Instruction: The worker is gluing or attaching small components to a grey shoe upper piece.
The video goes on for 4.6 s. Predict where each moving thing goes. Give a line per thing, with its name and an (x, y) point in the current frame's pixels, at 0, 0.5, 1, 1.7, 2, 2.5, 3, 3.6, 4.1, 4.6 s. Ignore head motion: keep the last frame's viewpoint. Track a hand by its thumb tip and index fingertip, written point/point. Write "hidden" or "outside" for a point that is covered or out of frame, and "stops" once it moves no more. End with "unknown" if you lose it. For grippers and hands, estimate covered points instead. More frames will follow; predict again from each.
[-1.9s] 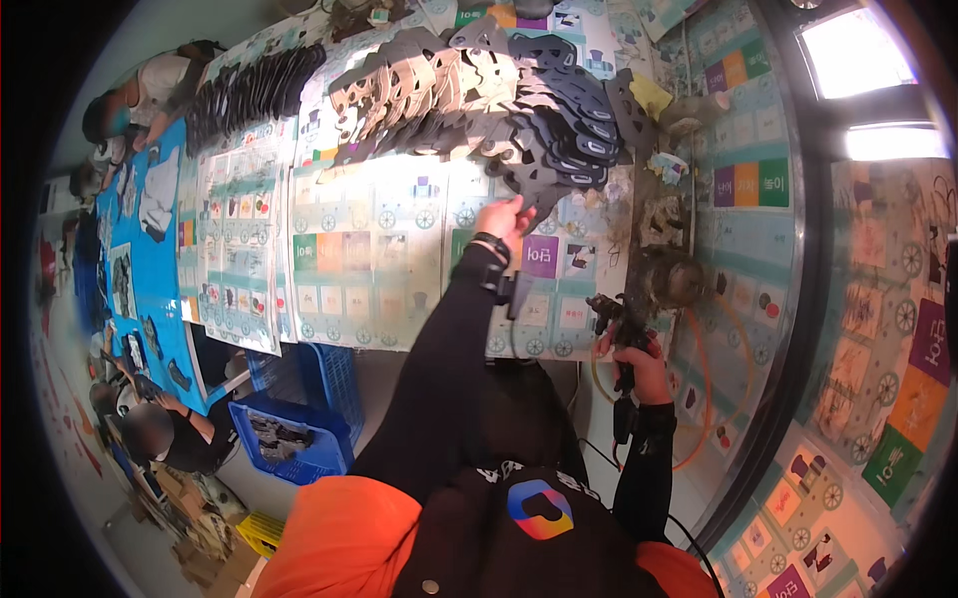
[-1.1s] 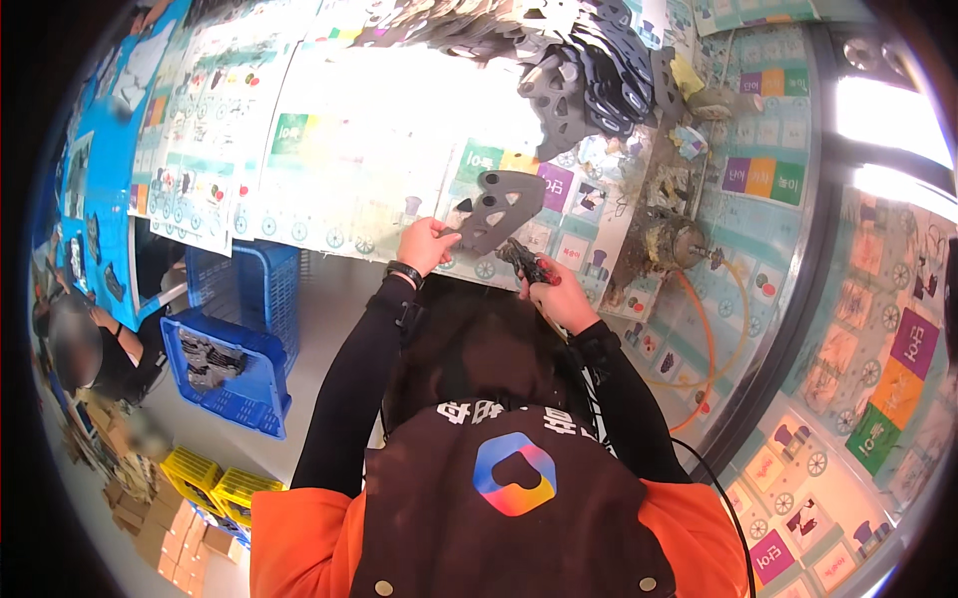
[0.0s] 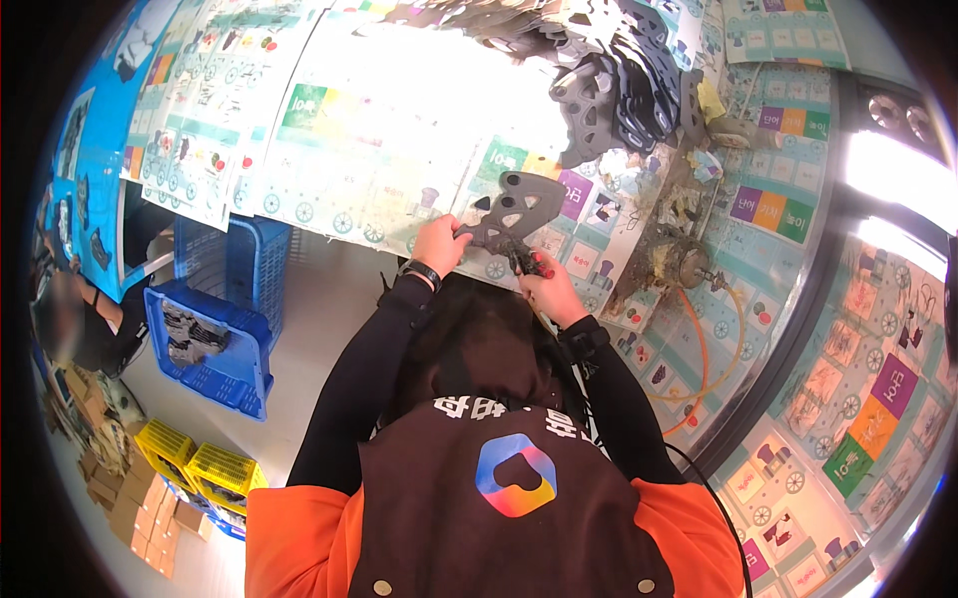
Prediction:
black glue spray gun with hose: (522, 259) (528, 257) (544, 252) (563, 239) (572, 235) (570, 225) (558, 228) (551, 235) (538, 246) (529, 246)
right hand: (524, 280)/(519, 268) (528, 280)/(526, 268) (541, 277)/(537, 263) (557, 261)/(556, 249) (567, 258)/(567, 245) (564, 250)/(563, 236) (556, 253)/(555, 243) (549, 257)/(546, 245) (540, 272)/(536, 260) (532, 272)/(529, 260)

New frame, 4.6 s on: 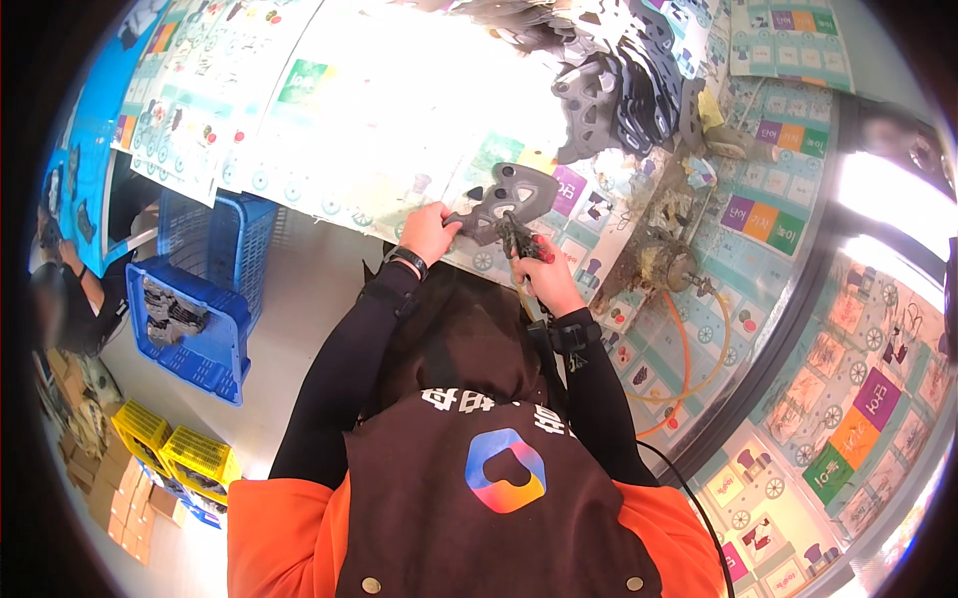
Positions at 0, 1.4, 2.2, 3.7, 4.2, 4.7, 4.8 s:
black glue spray gun with hose: (518, 239) (616, 273) (556, 253) (517, 255) (537, 248) (557, 237) (561, 235)
grey perforated shoe upper piece: (510, 200) (191, 84) stops
grey perforated shoe upper piece: (587, 106) (596, 106) (518, 189) (510, 210) stops
left hand: (457, 225)/(448, 224) (571, 169)/(567, 133) (462, 221)/(463, 212) (457, 231)/(447, 226) stops
right hand: (520, 266)/(517, 253) (605, 301)/(606, 275) (555, 284)/(548, 262) (519, 278)/(516, 269) (533, 273)/(531, 261) (552, 261)/(551, 249) (554, 261)/(554, 248)

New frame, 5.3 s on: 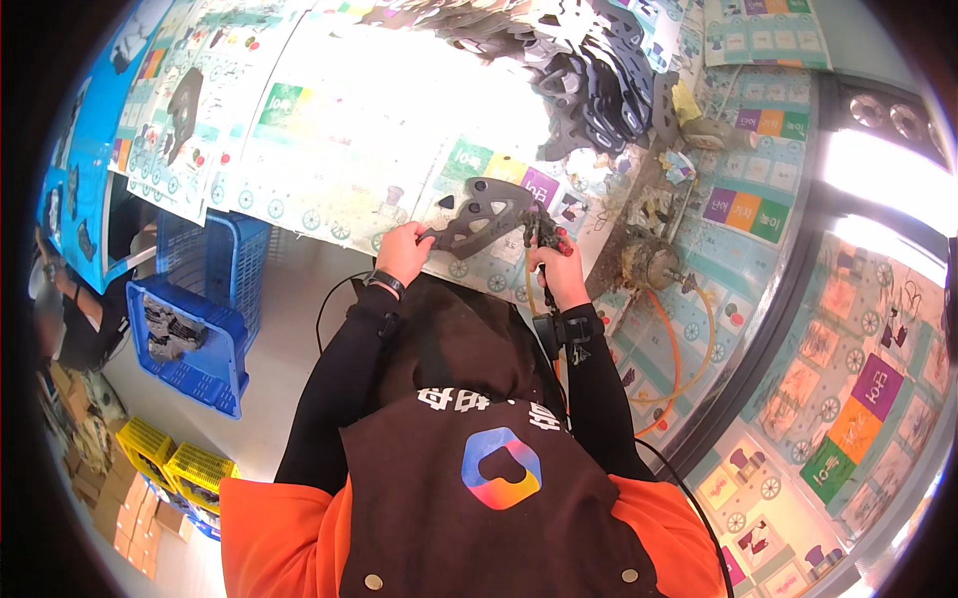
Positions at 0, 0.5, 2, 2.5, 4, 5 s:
black glue spray gun with hose: (542, 229) (529, 228) (505, 250) (485, 247) (559, 273) (484, 260)
grey perforated shoe upper piece: (485, 214) (485, 213) (489, 215) (481, 210) (216, 36) (216, 36)
grey perforated shoe upper piece: hidden hidden hidden hidden (494, 173) (487, 206)
left hand: (432, 239)/(423, 237) (432, 238)/(423, 235) (435, 237)/(426, 236) (430, 235)/(422, 234) (443, 191)/(439, 204) (440, 240)/(428, 245)
right hand: (536, 255)/(536, 241) (524, 251)/(524, 238) (508, 275)/(505, 266) (490, 270)/(486, 259) (553, 299)/(552, 273) (490, 285)/(486, 275)

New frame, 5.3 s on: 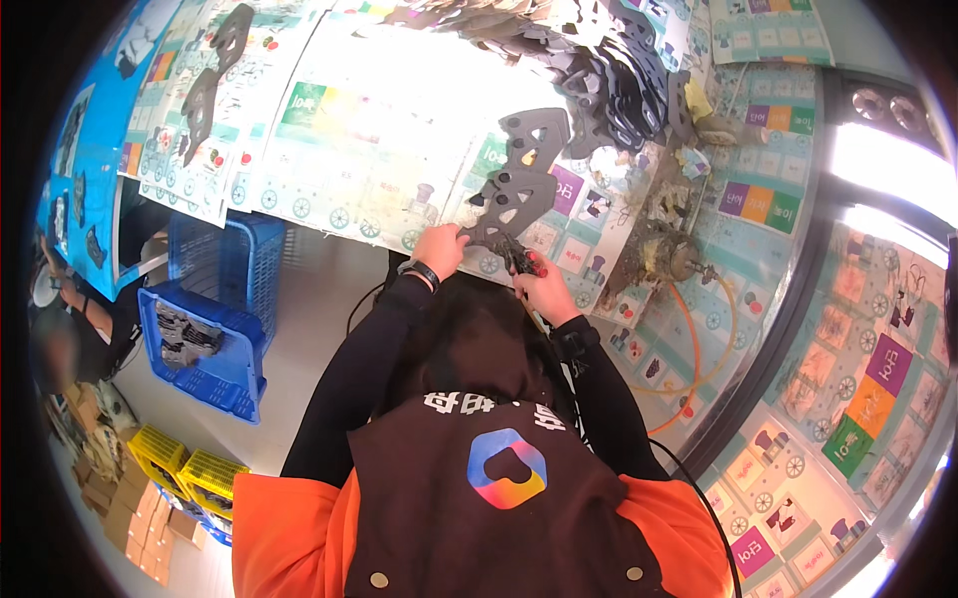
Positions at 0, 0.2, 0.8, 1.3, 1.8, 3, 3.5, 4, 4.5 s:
black glue spray gun with hose: (516, 257) (523, 254) (524, 255) (541, 244) (552, 232) (549, 218) (552, 225) (534, 230) (540, 241)
right hand: (519, 280)/(515, 272) (522, 278)/(519, 268) (523, 277)/(520, 268) (536, 269)/(534, 255) (549, 259)/(548, 247) (548, 241)/(545, 230) (549, 251)/(547, 239) (534, 255)/(531, 245) (539, 265)/(535, 254)

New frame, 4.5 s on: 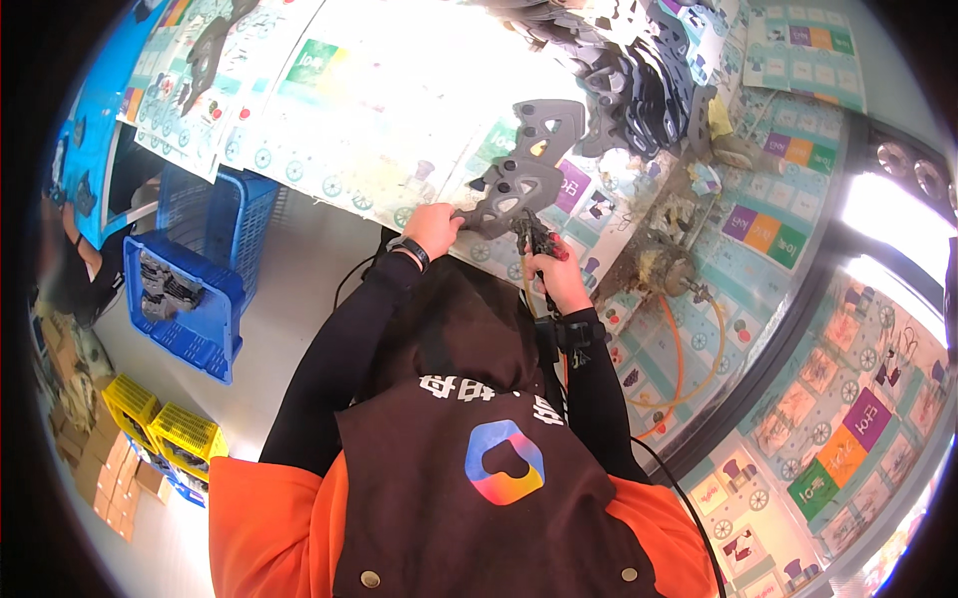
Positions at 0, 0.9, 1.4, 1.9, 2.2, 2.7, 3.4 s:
black glue spray gun with hose: (537, 236) (586, 241) (607, 246) (608, 264) (601, 261) (592, 257) (590, 275)
grey perforated shoe upper piece: (515, 194) (513, 195) (330, 159) (266, 54) (239, 44) stops
grey perforated shoe upper piece: (549, 127) (549, 127) (549, 127) (549, 127) (549, 127) (549, 127) (545, 174)
left hand: (463, 220)/(451, 227) (463, 218)/(450, 221) (280, 196)/(293, 181) (204, 101)/(218, 85) (198, 146)/(197, 146) (316, 181)/(317, 190) (470, 190)/(464, 200)
right hand: (532, 260)/(530, 249) (575, 267)/(574, 244) (593, 267)/(596, 250) (597, 286)/(601, 262) (591, 286)/(594, 260) (581, 282)/(582, 262) (584, 302)/(582, 280)

